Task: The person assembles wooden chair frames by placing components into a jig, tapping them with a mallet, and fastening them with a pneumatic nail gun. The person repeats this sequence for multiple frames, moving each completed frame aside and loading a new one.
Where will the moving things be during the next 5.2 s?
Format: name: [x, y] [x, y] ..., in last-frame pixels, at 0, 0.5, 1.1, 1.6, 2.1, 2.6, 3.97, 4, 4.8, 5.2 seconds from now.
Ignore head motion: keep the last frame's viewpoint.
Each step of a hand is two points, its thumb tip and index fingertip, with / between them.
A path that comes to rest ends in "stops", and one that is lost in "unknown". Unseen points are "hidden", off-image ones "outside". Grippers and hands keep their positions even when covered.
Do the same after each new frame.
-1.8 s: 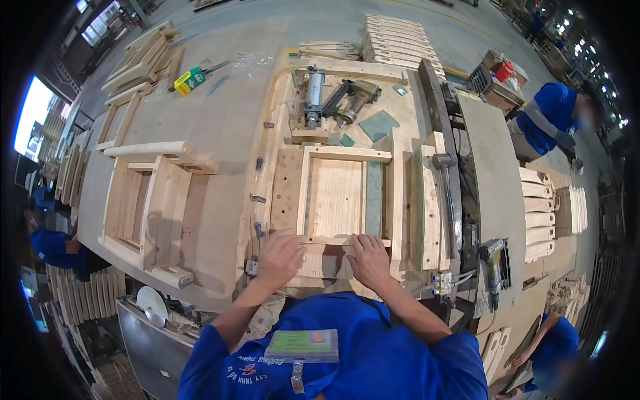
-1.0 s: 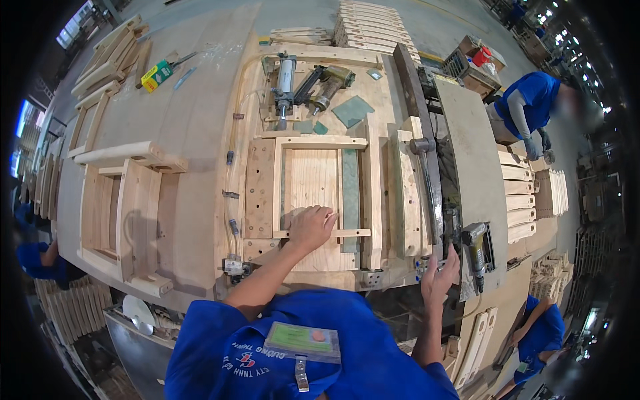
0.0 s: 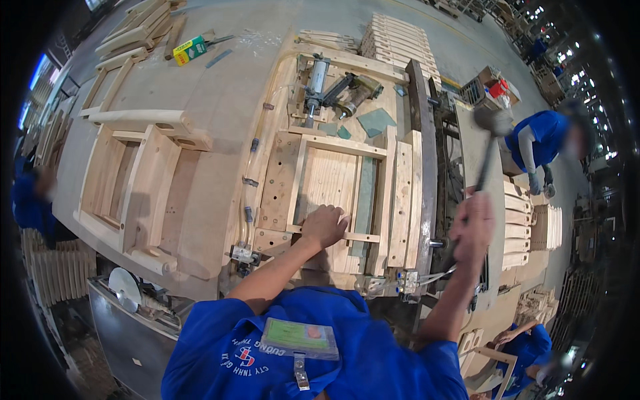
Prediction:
metal-handled mallet: [485, 160] [422, 166] [397, 255] [422, 266] [468, 119] [422, 147] [416, 177] stops
pneumatic nail gun: [476, 270] [476, 270] [476, 270] [476, 270] [476, 270] [476, 270] [483, 276] [482, 272] [398, 256] [399, 252]
left hand: [347, 219]/[340, 217] [358, 219]/[351, 216] [351, 221]/[344, 216] [352, 223]/[345, 218] [348, 220]/[342, 215] [371, 235]/[361, 233] [378, 256]/[372, 248] [376, 258]/[369, 251] [388, 274]/[376, 278] [390, 270]/[380, 275]
right hand: [480, 193]/[469, 192] [438, 185]/[424, 189] [424, 290]/[407, 293] [404, 291]/[393, 298] [422, 155]/[404, 166] [416, 181]/[414, 193] [483, 269]/[491, 262] [480, 268]/[485, 264] [390, 257]/[393, 256] [394, 252]/[399, 249]

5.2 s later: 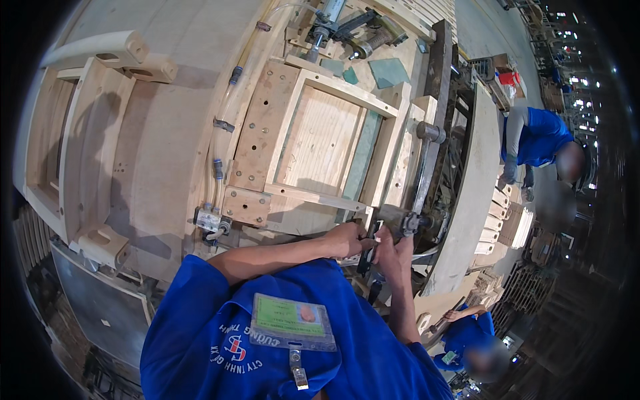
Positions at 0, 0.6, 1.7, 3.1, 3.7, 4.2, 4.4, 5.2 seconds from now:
pneumatic nail gun: [390, 232] [418, 131] [410, 118] [323, 155] [296, 181] [297, 180] [310, 183] [458, 250]
left hand: [373, 244]/[360, 245] [396, 155]/[387, 154] [397, 146]/[388, 147] [337, 174]/[345, 178] [319, 198]/[330, 192] [319, 198]/[330, 194] [323, 205]/[327, 205] [302, 226]/[297, 214]
right hand: [383, 228]/[387, 224] [414, 126]/[412, 128] [402, 120]/[403, 121] [319, 173]/[326, 149] [298, 198]/[298, 176] [297, 198]/[298, 174] [307, 200]/[314, 182] [456, 250]/[473, 237]

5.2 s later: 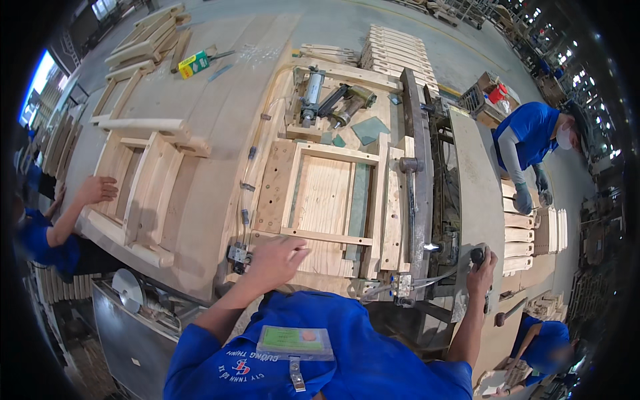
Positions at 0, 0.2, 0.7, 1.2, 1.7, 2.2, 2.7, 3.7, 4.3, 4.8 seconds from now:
wooden chair side frame: [334, 196] [332, 195] [329, 194] [349, 186] [274, 182] [178, 190] [144, 203] hidden hidden [142, 199]
left hand: [306, 251]/[303, 244] [333, 243]/[330, 230] [334, 245]/[329, 234] [356, 230]/[349, 213] [237, 225]/[240, 190] [239, 238]/[220, 219] [186, 218]/[178, 217] [351, 221]/[353, 204] [406, 281]/[411, 274] [455, 368]/[481, 346]
right hand: [476, 265]/[488, 245] [459, 271]/[471, 253] [390, 299]/[392, 292] [434, 259]/[433, 253] [389, 190]/[401, 149] [233, 160]/[243, 148] [197, 171]/[204, 151] [439, 381]/[437, 386] outside outside/[518, 398]

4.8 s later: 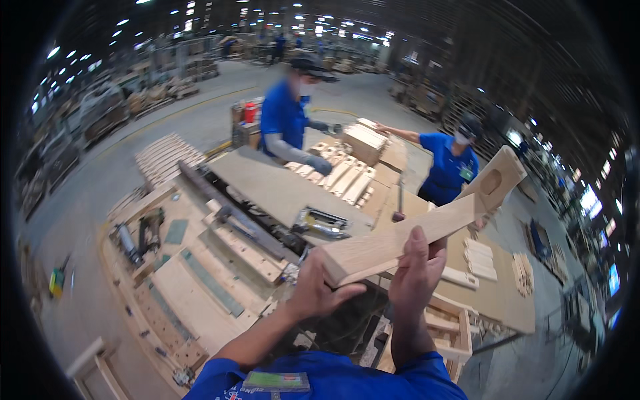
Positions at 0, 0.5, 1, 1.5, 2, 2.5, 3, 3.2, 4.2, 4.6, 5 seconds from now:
metal-handled mallet: [240, 226] [240, 226] [240, 226] [240, 226] [240, 226] [240, 226] [240, 226] [237, 229] [177, 241] [168, 167] [255, 285]
wooden chair side frame: [425, 235] [237, 252] [201, 280] [202, 291] [197, 288] [193, 287] [200, 292] [201, 293] [206, 286] [201, 288] [203, 291]
left hand: [353, 279]/[332, 249] [176, 273]/[177, 279] [226, 308]/[213, 302] [223, 317]/[213, 316] [217, 324]/[206, 317] [192, 319]/[185, 314] [206, 303]/[205, 306] stops
right hand: [420, 232]/[424, 221] [272, 249]/[279, 232] [221, 259]/[226, 245] [219, 272]/[226, 257] [234, 327]/[216, 304] [242, 313]/[232, 290] [282, 263]/[280, 243] [259, 255]/[258, 239] [184, 259]/[192, 264] [171, 205]/[177, 223] [275, 303]/[283, 310]

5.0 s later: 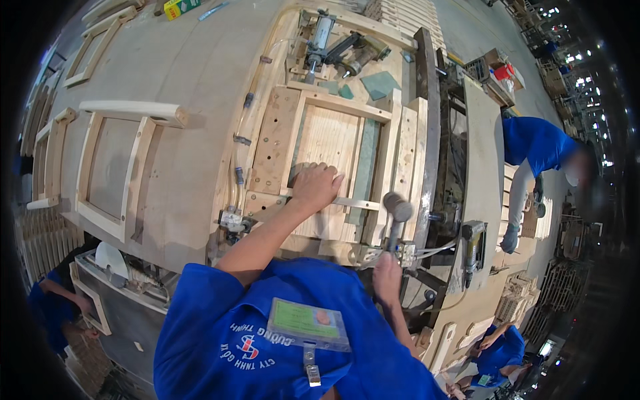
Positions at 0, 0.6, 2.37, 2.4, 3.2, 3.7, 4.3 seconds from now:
metal-handled mallet: [396, 224] [435, 168] [423, 142] stops
pneumatic nail gun: [473, 246] [473, 246] [475, 243] [484, 254] [400, 225] [405, 203] [410, 122]
left hand: [342, 177]/[333, 176] [338, 175]/[329, 172] [371, 201]/[360, 198] [369, 203]/[359, 199] [386, 238]/[373, 243] [394, 219]/[380, 226] [398, 149]/[392, 150]
right hand: [389, 257]/[386, 267] [425, 202]/[411, 219] [471, 242]/[481, 234] [473, 240]/[479, 238] [389, 231]/[391, 232] [400, 205]/[401, 204] [404, 123]/[408, 125]

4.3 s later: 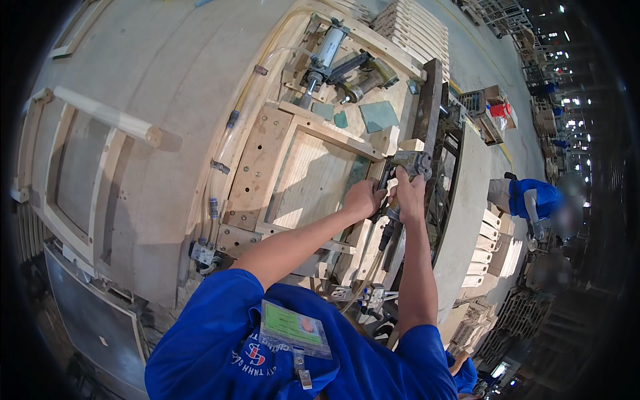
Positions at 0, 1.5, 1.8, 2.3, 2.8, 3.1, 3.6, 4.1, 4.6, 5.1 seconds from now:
pneumatic nail gun: [405, 174] [320, 121] [320, 120] [323, 128] [317, 121] [316, 118] [300, 222] [285, 223] [281, 224] [378, 251]
left hand: [385, 193]/[377, 191] [336, 140]/[331, 144] [333, 140]/[329, 146] [338, 146]/[333, 152] [334, 136]/[331, 143] [338, 136]/[335, 140] [318, 232]/[326, 232] [310, 233]/[320, 230] [309, 235]/[320, 233] [300, 251]/[299, 243]
right hand: [398, 168]/[400, 170] [320, 133]/[324, 123] [320, 132]/[323, 122] [320, 141]/[327, 132] [318, 132]/[324, 120] [319, 132]/[324, 121] [299, 236]/[304, 214] [289, 237]/[291, 218] [286, 238]/[288, 219] [368, 263]/[371, 250]

